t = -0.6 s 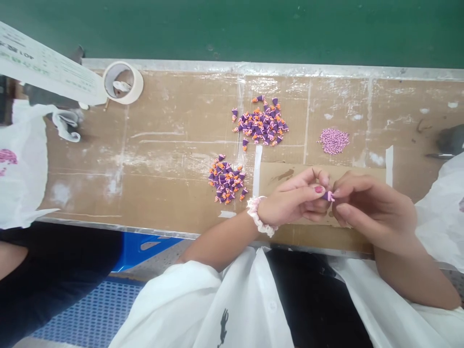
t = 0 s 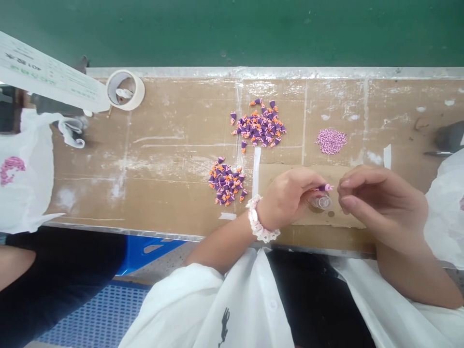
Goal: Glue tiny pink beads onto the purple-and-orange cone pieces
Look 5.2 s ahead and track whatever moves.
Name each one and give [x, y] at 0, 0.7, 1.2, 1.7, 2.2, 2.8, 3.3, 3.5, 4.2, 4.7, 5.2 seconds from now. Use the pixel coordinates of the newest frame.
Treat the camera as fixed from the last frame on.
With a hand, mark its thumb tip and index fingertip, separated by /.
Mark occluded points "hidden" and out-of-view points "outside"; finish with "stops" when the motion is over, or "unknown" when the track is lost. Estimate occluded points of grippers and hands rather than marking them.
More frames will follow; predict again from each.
purple-and-orange cone piece: [325, 188] [333, 194] [333, 199] [338, 207] [296, 164] [301, 168] [320, 181] [316, 183] [320, 190] [326, 198] [328, 200]
left hand: [326, 196]/[323, 192] [326, 201]/[329, 204] [329, 208]/[328, 212] [329, 209]/[332, 218] [302, 173]/[297, 165] [314, 177]/[300, 170] [330, 190]/[327, 196] [336, 192]/[326, 195] [329, 192]/[329, 200] [331, 201]/[336, 204] [327, 200]/[338, 201]
right hand: [340, 199]/[345, 194] [336, 199]/[338, 205] [337, 203]/[339, 211] [369, 193]/[373, 196] [437, 173]/[416, 199] [343, 197]/[341, 199] [352, 187]/[355, 194] [334, 188]/[334, 195] [332, 198]/[344, 192] [335, 199]/[342, 194] [335, 196]/[343, 187]

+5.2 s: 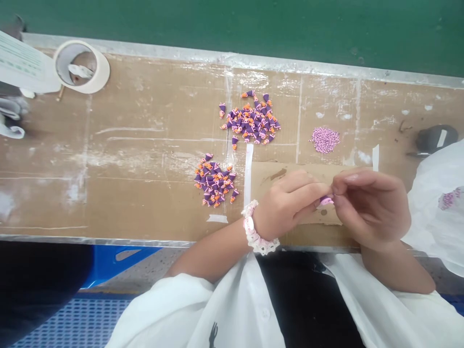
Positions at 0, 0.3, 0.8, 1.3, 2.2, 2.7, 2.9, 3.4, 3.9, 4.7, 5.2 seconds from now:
purple-and-orange cone piece: [326, 201] [316, 181] [325, 189] [328, 199] [327, 206] [326, 203] [327, 203] [327, 196] hidden hidden hidden
purple-and-orange cone piece: [208, 157] [208, 157] [208, 157] [208, 157] [208, 157] [208, 157] [208, 157] [208, 157] hidden hidden [309, 184]
thin applicator pin: hidden hidden [336, 193] [342, 202] hidden hidden hidden hidden hidden hidden [329, 153]
left hand: [325, 201]/[335, 201] [320, 188]/[327, 181] [321, 193]/[333, 187] [327, 209]/[340, 202] [335, 202]/[319, 198] [332, 199]/[318, 193] [331, 200]/[319, 196] [331, 190]/[318, 186] [251, 144]/[251, 145] [242, 145]/[241, 147] [306, 187]/[306, 187]
right hand: [333, 197]/[344, 188] [344, 194]/[362, 179] [341, 203]/[357, 188] [344, 206]/[362, 199] [337, 211]/[346, 207] [335, 211]/[336, 201] [337, 208]/[336, 205] [333, 202]/[337, 191] [339, 179]/[340, 173] [340, 160]/[337, 157] [334, 154]/[329, 157]

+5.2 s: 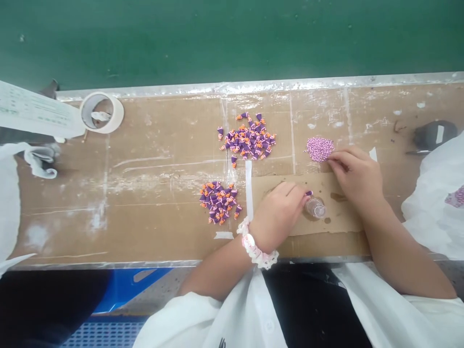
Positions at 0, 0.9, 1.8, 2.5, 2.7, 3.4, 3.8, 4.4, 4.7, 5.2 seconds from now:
thin applicator pin: [326, 159] [327, 161] [328, 158] [333, 154] [332, 159] [328, 181] [324, 201] [326, 206] hidden hidden
left hand: [306, 197]/[306, 197] [301, 183]/[298, 187] [303, 183]/[300, 187] [300, 184]/[303, 188] [314, 197]/[315, 199] [330, 206]/[322, 206] [321, 203]/[320, 209] [331, 208]/[320, 209] [334, 209]/[319, 211] [325, 206]/[319, 213]
right hand: [332, 160]/[328, 163] [335, 160]/[329, 165] [338, 160]/[329, 162] [338, 157]/[337, 160] [337, 176]/[337, 178] [326, 205]/[323, 204] [328, 206]/[335, 210] [328, 209]/[337, 219] [329, 203]/[334, 211] [326, 203]/[326, 215]

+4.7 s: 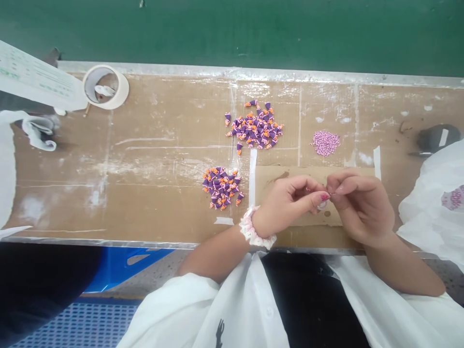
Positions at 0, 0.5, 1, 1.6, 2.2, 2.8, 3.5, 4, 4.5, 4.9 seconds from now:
purple-and-orange cone piece: hidden hidden [320, 181] [315, 180] [304, 166] [310, 181] [323, 194] [322, 196] [321, 187] [307, 171]
left hand: [339, 197]/[322, 200] [329, 196]/[321, 203] [330, 196]/[326, 205] [321, 195]/[320, 200] [307, 168]/[306, 168] [318, 179]/[308, 183] [331, 192]/[321, 194] [331, 196]/[318, 196] [324, 185]/[317, 191] [310, 169]/[302, 171]
right hand: [333, 193]/[338, 199] [330, 194]/[329, 204] [331, 199]/[338, 196] [330, 198]/[330, 190] [327, 203]/[321, 192] [331, 199]/[331, 190] [332, 201]/[339, 201] [329, 202]/[334, 199] [332, 197]/[339, 190] [333, 179]/[332, 172]

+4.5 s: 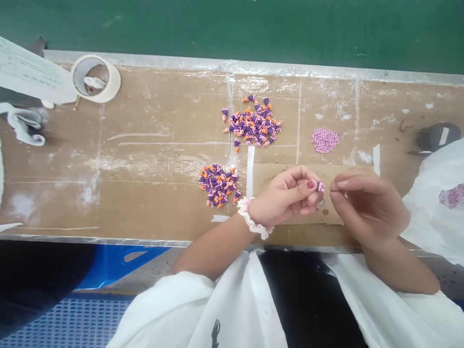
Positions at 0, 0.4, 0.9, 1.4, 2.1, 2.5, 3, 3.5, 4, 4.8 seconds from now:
purple-and-orange cone piece: [319, 186] [305, 169] hidden hidden hidden hidden hidden hidden hidden hidden
thin applicator pin: hidden hidden [329, 152] hidden hidden [323, 187] [324, 187] [324, 187] hidden hidden
left hand: [323, 184]/[315, 189] [308, 167]/[300, 170] [283, 147]/[275, 122] [317, 174]/[317, 169] [330, 187]/[317, 190] [323, 185]/[317, 192] [321, 183]/[313, 192] [322, 187]/[314, 196] [322, 187]/[315, 188] [232, 173]/[232, 185]
right hand: [331, 196]/[337, 189] [332, 178]/[331, 171] [335, 156]/[330, 157] [338, 152]/[336, 156] [320, 191]/[324, 191] [323, 194]/[337, 194] [320, 191]/[327, 198] [322, 194]/[331, 193] [330, 194]/[346, 184] [332, 193]/[330, 193]

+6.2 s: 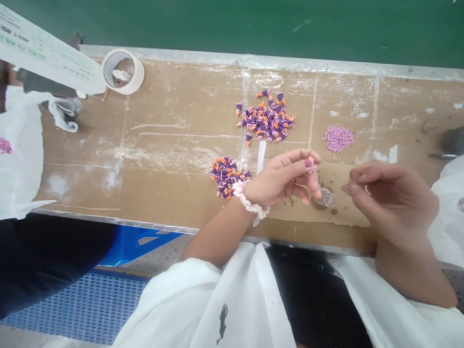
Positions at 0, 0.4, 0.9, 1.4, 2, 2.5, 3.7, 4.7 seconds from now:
purple-and-orange cone piece: [312, 163] [325, 181] [328, 184] [327, 186] [325, 184] hidden hidden hidden
thin applicator pin: hidden hidden [338, 191] hidden hidden [338, 153] hidden hidden
left hand: [322, 162]/[316, 166] [339, 180]/[326, 187] [343, 183]/[329, 190] [343, 192]/[327, 193] [345, 190]/[327, 190] [290, 136]/[279, 117] [312, 158]/[306, 145] [344, 188]/[333, 186]
right hand: [350, 187]/[361, 184] [344, 193]/[359, 196] [338, 199]/[345, 202] [340, 198]/[346, 199] [336, 194]/[344, 199] [346, 157]/[340, 158] [347, 153]/[345, 156] [334, 185]/[340, 183]

